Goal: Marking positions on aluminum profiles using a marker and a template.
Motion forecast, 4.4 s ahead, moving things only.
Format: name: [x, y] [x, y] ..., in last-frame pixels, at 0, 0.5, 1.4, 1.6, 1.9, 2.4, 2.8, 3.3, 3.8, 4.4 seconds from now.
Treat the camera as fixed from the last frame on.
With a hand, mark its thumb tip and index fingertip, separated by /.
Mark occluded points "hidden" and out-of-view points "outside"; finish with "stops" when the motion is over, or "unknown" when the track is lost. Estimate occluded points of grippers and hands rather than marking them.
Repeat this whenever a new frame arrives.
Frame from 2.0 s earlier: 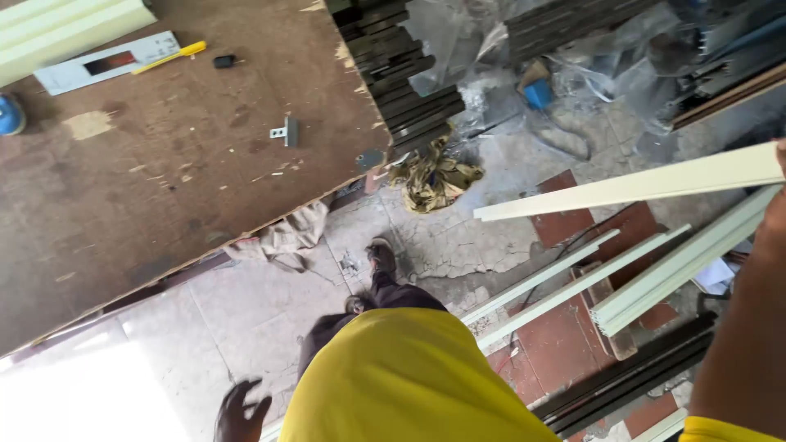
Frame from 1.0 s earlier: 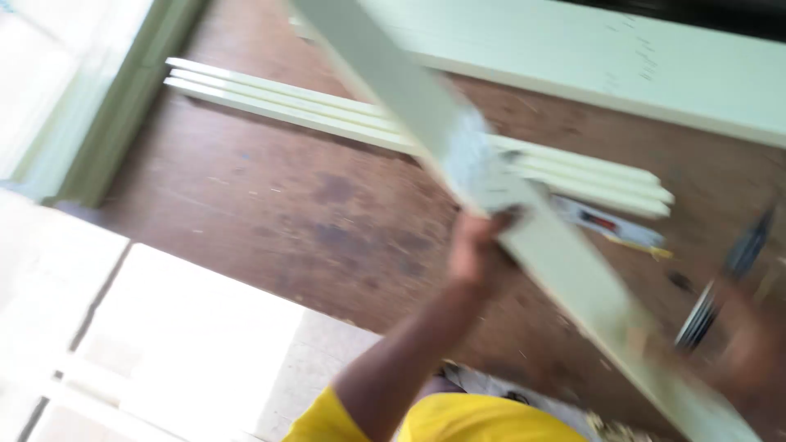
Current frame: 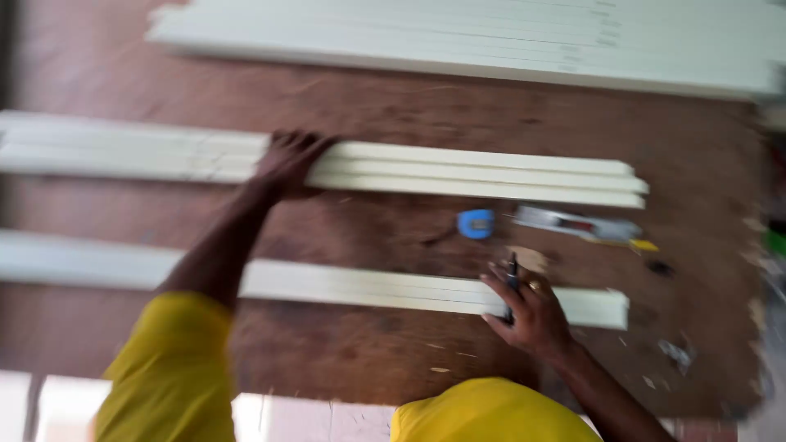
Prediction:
black marker pen: [511, 287] [631, 290] [549, 317] [552, 300] [662, 328] [712, 323] [703, 334] [781, 380] [725, 369] [695, 359]
small metal template bracket: [677, 355] [677, 355] [677, 355] [677, 355] [677, 355] [683, 342] [667, 346] [655, 347] [657, 351] [648, 346]
cream aluminum profile: [307, 182] [394, 285] [377, 315] [380, 299] [390, 295] [421, 314] [439, 319] [450, 324] stops
cream aluminum profile: [307, 166] [409, 269] [405, 312] [413, 299] [433, 300] [521, 326] stops
cream aluminum profile: [307, 149] [414, 251] [409, 298] [416, 286] [438, 288] [510, 309] stops
cream aluminum profile: [319, 293] [360, 293] [430, 293] [434, 282] [448, 279] [508, 295] stops
cream aluminum profile: [319, 282] [359, 283] [430, 284] [434, 273] [449, 268] [509, 284] stops
cream aluminum profile: [319, 271] [362, 274] [438, 280] [443, 268] [459, 263] [527, 281] stops
left hand: [328, 198]/[337, 137] [303, 280]/[315, 224] [327, 327]/[355, 254] [333, 318]/[365, 244] [396, 323]/[424, 273] [600, 338]/[600, 321] [617, 353]/[618, 336] [653, 358]/[647, 341] [657, 361]/[652, 343] [650, 358]/[646, 339]
right hand: [489, 315]/[489, 273] [582, 317]/[605, 270] [534, 347]/[536, 318] [537, 338]/[541, 309] [621, 343]/[635, 322] [681, 356]/[690, 335] [667, 354]/[672, 340] [730, 396]/[771, 352] [712, 363]/[704, 357] [680, 357]/[688, 354]

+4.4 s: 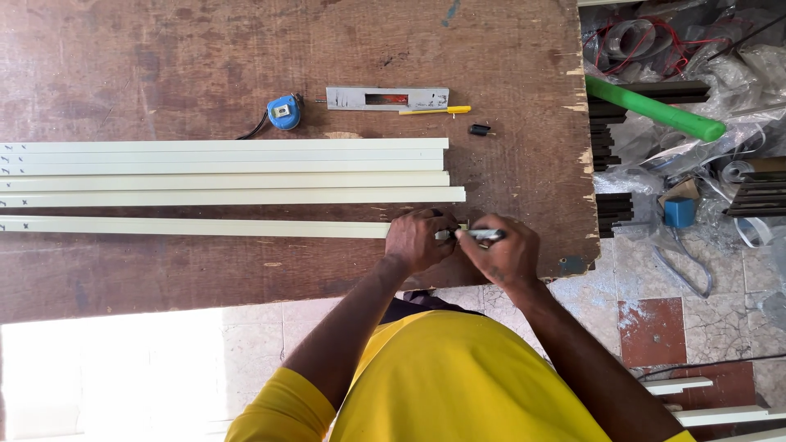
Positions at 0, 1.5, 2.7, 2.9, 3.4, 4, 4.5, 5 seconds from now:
black marker pen: [479, 233] [514, 229] [532, 207] [511, 205] [538, 211] [516, 206] [540, 225] [543, 199]
small metal template bracket: [452, 233] [473, 224] [506, 204] [488, 208] [488, 207] [481, 207] [514, 218] [518, 194]
cream aluminum profile: [227, 226] [270, 243] stops
cream aluminum profile: [231, 196] [258, 217] [284, 223] stops
cream aluminum profile: [225, 182] [225, 182] [260, 193] [273, 198] [282, 194] [279, 193] [305, 208] [305, 208]
cream aluminum profile: [221, 168] [221, 168] [221, 168] [221, 168] [221, 168] [221, 168] [229, 174] [266, 189]
left hand: [452, 244]/[451, 227] [474, 235]/[471, 217] [432, 206]/[439, 193] [486, 219]/[481, 192] [486, 218]/[485, 199] [484, 219]/[482, 199] [436, 206]/[439, 202] [451, 203]/[451, 192]
right hand: [465, 233]/[474, 230] [503, 223]/[504, 218] [514, 214]/[522, 201] [497, 220]/[502, 198] [525, 203]/[519, 203] [498, 207]/[507, 204] [516, 227]/[523, 214] [526, 203]/[534, 190]

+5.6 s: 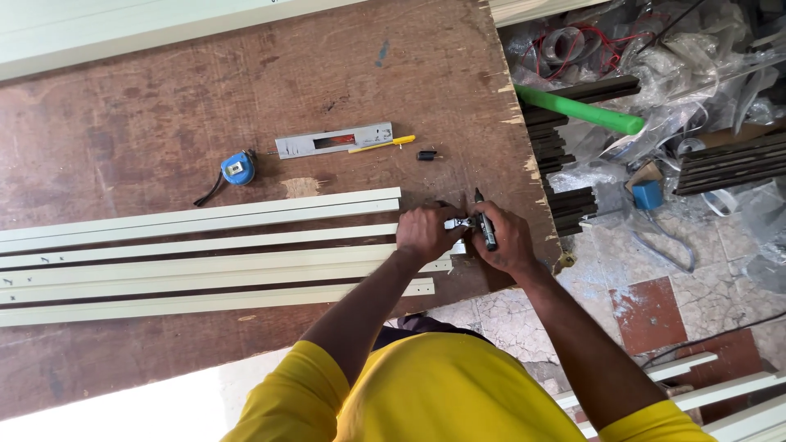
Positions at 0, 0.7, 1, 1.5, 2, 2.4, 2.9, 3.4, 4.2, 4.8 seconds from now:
black marker pen: [485, 222] [490, 220] [497, 213] [508, 223] [507, 220] [484, 221] [504, 223] [486, 223] [520, 213] [506, 198]
small metal template bracket: [461, 223] [459, 224] [459, 224] [486, 221] [486, 218] [464, 221] [458, 226] [453, 226] [496, 212] [464, 204]
cream aluminum profile: [230, 242] [226, 238] [219, 239] [220, 239] [240, 256] stops
cream aluminum profile: [201, 225] [201, 225] [201, 225] [201, 225] [179, 224] [222, 231] [232, 235] [228, 232] [236, 238] [236, 238]
cream aluminum profile: [201, 214] [201, 214] [201, 214] [201, 214] [201, 214] [201, 214] [201, 214] [201, 214] [208, 213] [240, 214]
left hand: [467, 231]/[460, 213] [461, 234]/[458, 217] [460, 233]/[455, 216] [413, 239]/[408, 223] [373, 227]/[371, 220] [435, 237]/[430, 213] [456, 236]/[452, 219] [461, 236]/[453, 220] [386, 213]/[384, 195] [464, 210]/[459, 195]
right hand: [478, 232]/[476, 211] [479, 224]/[481, 213] [478, 217]/[484, 215] [493, 224]/[498, 215] [492, 226]/[500, 212] [471, 221]/[476, 210] [488, 218]/[483, 210] [475, 228]/[475, 215] [501, 216]/[506, 204] [489, 198]/[486, 184]

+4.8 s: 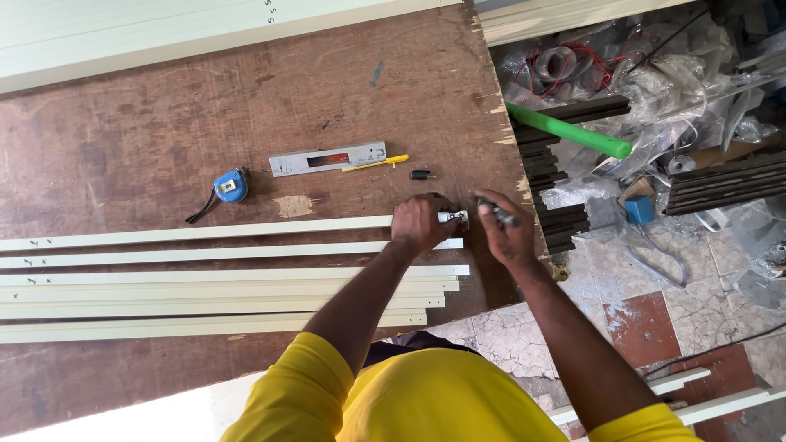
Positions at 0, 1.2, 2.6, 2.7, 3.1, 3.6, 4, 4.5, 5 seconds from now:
black marker pen: [496, 212] [494, 206] [494, 223] [488, 224] [489, 225] [514, 236] [517, 236] [477, 219] [484, 221]
small metal template bracket: [456, 217] [453, 218] [472, 219] [468, 220] [469, 220] [493, 226] [495, 225] [461, 213] [451, 215]
cream aluminum profile: [227, 231] [217, 230] [224, 223] [226, 221] [221, 217] [190, 223] [202, 184] [233, 196] [233, 196]
left hand: [456, 223]/[451, 208] [463, 230]/[451, 210] [424, 233]/[423, 208] [424, 231]/[424, 207] [425, 227]/[426, 208] [434, 232]/[438, 217] [419, 218]/[421, 203] [420, 222]/[424, 204] [466, 228]/[456, 199]
right hand: [480, 212]/[477, 198] [471, 205]/[479, 207] [477, 223]/[489, 209] [475, 225]/[485, 209] [479, 227]/[484, 209] [491, 237]/[510, 219] [501, 232]/[517, 213] [470, 221]/[473, 205] [473, 217]/[473, 202]

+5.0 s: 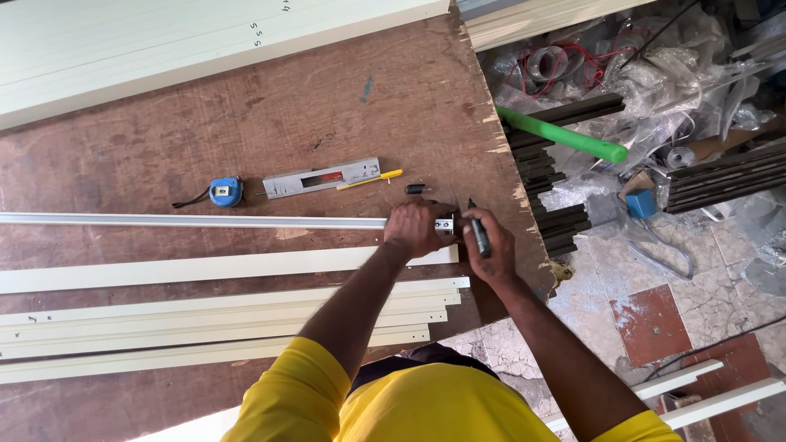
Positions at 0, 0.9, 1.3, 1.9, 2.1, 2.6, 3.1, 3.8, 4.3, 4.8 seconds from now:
black marker pen: [479, 231] [462, 220] [469, 229] [518, 242] [504, 246] [494, 249] [475, 252] [476, 245] [468, 244] [466, 246]
small metal template bracket: [446, 226] [442, 227] [447, 227] [496, 233] [480, 242] [470, 247] [447, 248] stops
cream aluminum profile: [230, 266] [230, 266] [230, 266] [232, 268] [233, 271] [231, 266] [228, 265] [221, 269] [214, 268] [213, 268]
left hand: [462, 239]/[450, 209] [444, 237]/[437, 215] [448, 237]/[452, 207] [420, 270]/[416, 238] [419, 267]/[418, 237] [420, 263]/[423, 241] [430, 259]/[435, 232] [453, 265]/[451, 232] [455, 264]/[449, 233] [451, 266]/[453, 225]
right hand: [468, 228]/[468, 213] [450, 226]/[457, 218] [457, 235]/[462, 217] [501, 243]/[512, 228] [489, 250]/[497, 235] [479, 254]/[485, 239] [465, 261]/[466, 242] [461, 246]/[465, 240] [458, 252]/[457, 241] [456, 253]/[461, 235]

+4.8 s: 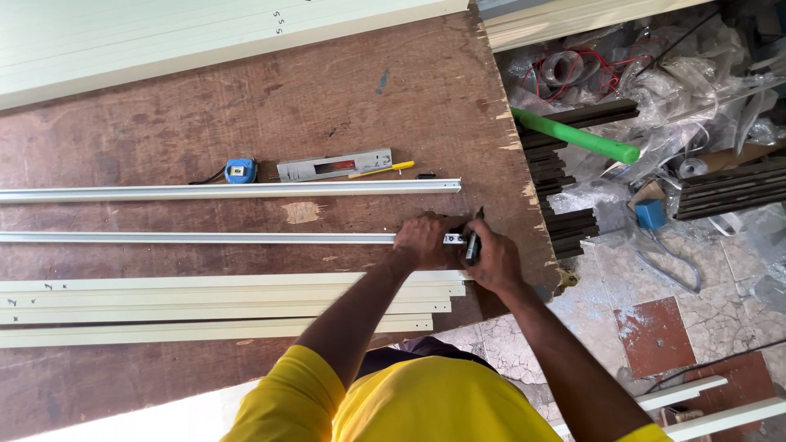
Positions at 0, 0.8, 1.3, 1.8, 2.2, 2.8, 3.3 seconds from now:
black marker pen: [474, 239] [525, 256] [497, 261] [513, 261] [488, 259] [486, 250] [538, 258]
small metal template bracket: [454, 238] [502, 253] [478, 259] [467, 257] [465, 257] [464, 256] [521, 246]
cream aluminum profile: [232, 295] [232, 295] [232, 295] [232, 295] [232, 295] [232, 295] [240, 281]
cream aluminum profile: [237, 280] [240, 269] [244, 260] [244, 260] [242, 257] [239, 256] [241, 238]
cream aluminum profile: [230, 238] [246, 232] stops
left hand: [459, 258]/[463, 218] [432, 281]/[427, 242] [428, 266]/[430, 248] [477, 276]/[474, 239] [472, 274]/[472, 241] [467, 267]/[470, 237] [441, 278]/[434, 265]
right hand: [464, 246]/[470, 228] [508, 262]/[516, 249] [488, 267]/[490, 254] [498, 257]/[495, 250] [479, 260]/[481, 251] [478, 256]/[482, 244] [529, 251]/[537, 245]

